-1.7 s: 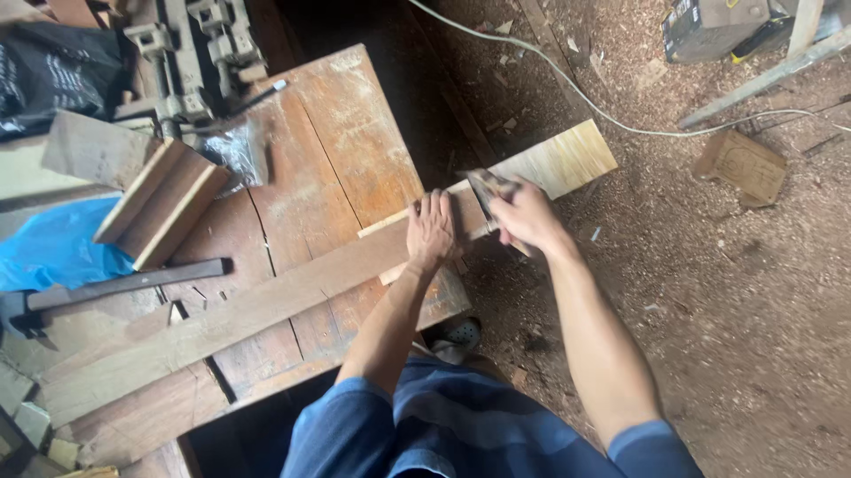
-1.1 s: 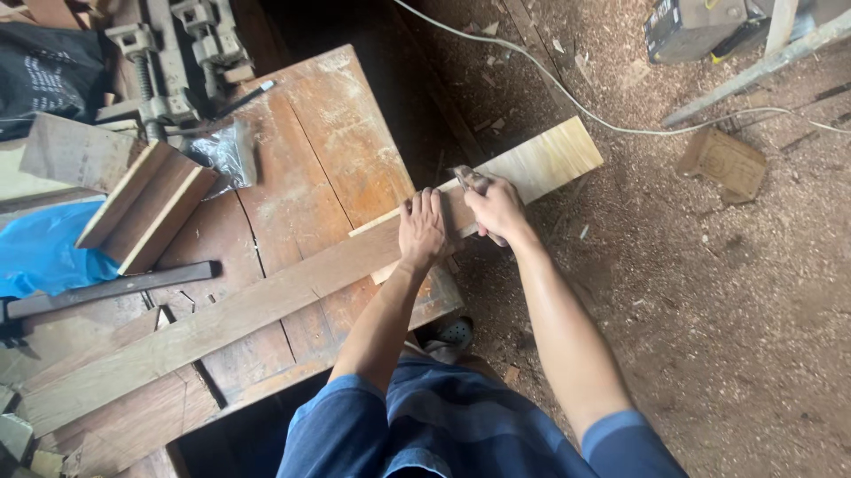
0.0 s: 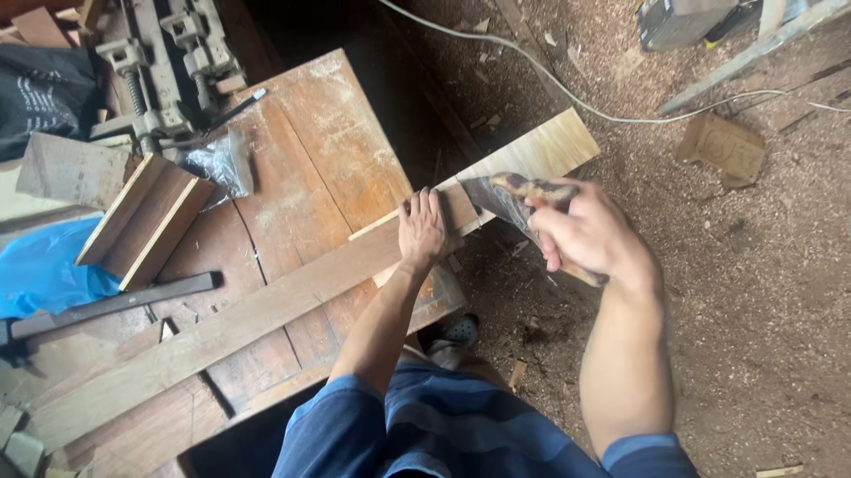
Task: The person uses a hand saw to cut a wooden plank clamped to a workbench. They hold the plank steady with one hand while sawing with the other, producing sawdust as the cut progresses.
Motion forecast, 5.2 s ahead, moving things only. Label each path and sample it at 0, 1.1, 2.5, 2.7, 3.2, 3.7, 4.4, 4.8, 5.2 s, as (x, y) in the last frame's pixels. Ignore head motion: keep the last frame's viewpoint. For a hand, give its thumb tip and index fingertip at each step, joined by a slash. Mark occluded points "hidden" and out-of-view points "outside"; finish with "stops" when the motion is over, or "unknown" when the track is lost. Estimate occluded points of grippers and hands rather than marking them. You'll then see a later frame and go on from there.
hand saw with wooden handle: (513, 200) (497, 221) (468, 217) (465, 215) (488, 263) (468, 237) (482, 258) (477, 258) (476, 262)
left hand: (465, 236)/(431, 186) (453, 227)/(425, 185) (447, 245)/(425, 201) (454, 254)/(418, 204) (456, 258)/(412, 204) (439, 240)/(413, 200) (443, 239)/(399, 191) (429, 236)/(395, 195) (409, 225)/(401, 195)
right hand: (534, 207)/(529, 218) (510, 251)/(504, 236) (497, 289)/(492, 283) (495, 286)/(489, 279) (528, 345)/(526, 342) (510, 326)/(508, 322) (521, 348)/(523, 349) (510, 350)/(512, 348) (511, 350)/(512, 347)

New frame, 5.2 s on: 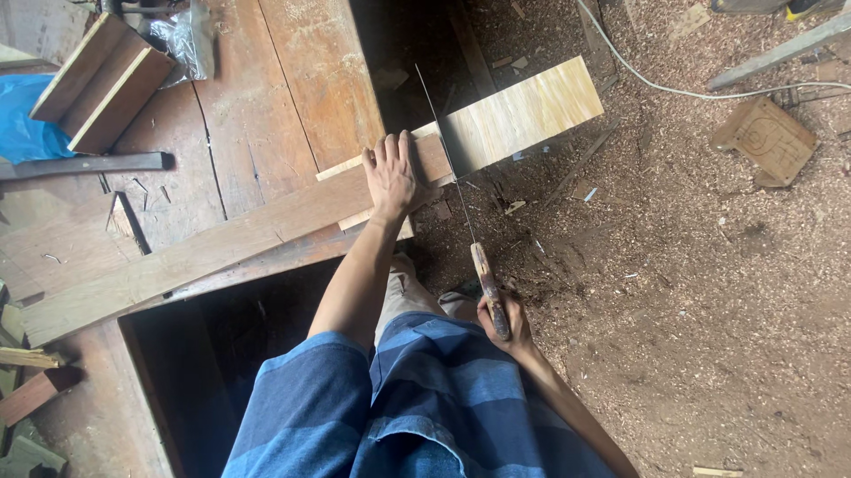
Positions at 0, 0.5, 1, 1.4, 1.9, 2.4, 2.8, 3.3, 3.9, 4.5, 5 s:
hand saw with wooden handle: (467, 215) (463, 178) (489, 211) (492, 197) (486, 186) (480, 182) (463, 164) (466, 169) stops
left hand: (404, 163)/(400, 128) (441, 197)/(404, 134) (445, 197)/(407, 134) (443, 198)/(407, 133) (446, 191)/(410, 143) (443, 190)/(415, 148) (421, 171)/(415, 142) (439, 196)/(417, 136) (445, 209)/(427, 134) (450, 206)/(423, 135) (444, 207)/(428, 130)
right hand: (483, 309)/(484, 307) (483, 260)/(482, 260) (512, 283)/(510, 281) (512, 263)/(508, 246) (501, 248)/(496, 233) (498, 246)/(493, 238) (481, 244)/(478, 239) (480, 257)/(478, 247) (478, 258)/(477, 247) (481, 254)/(481, 248) (477, 270)/(475, 265)

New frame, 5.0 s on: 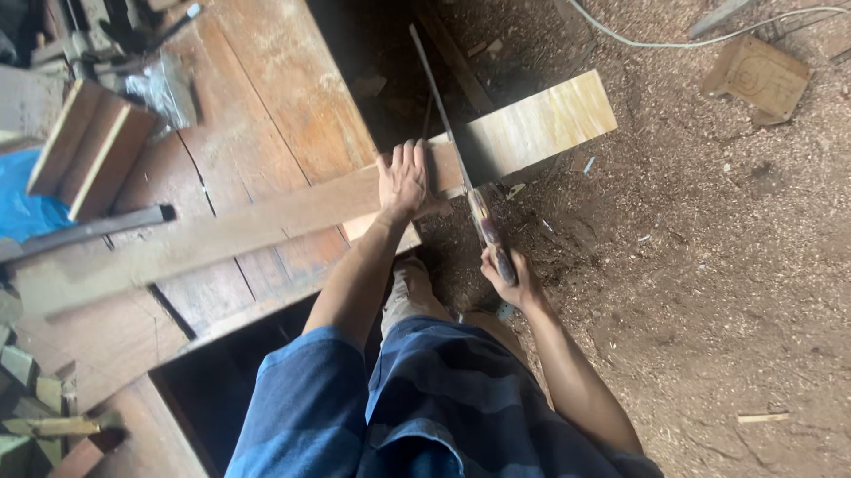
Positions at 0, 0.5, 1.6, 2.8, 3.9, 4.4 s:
hand saw with wooden handle: (464, 174) (485, 254) (489, 220) (473, 194) (489, 209) (470, 166)
left hand: (445, 212)/(417, 140) (442, 200)/(409, 138) (442, 206)/(398, 142) (442, 204)/(398, 143) (435, 183)/(389, 131) (435, 191)/(386, 132)
right hand: (488, 268)/(485, 263) (505, 339)/(504, 335) (516, 297)/(513, 281) (502, 274)/(496, 262) (523, 283)/(519, 267) (504, 221)/(499, 214)

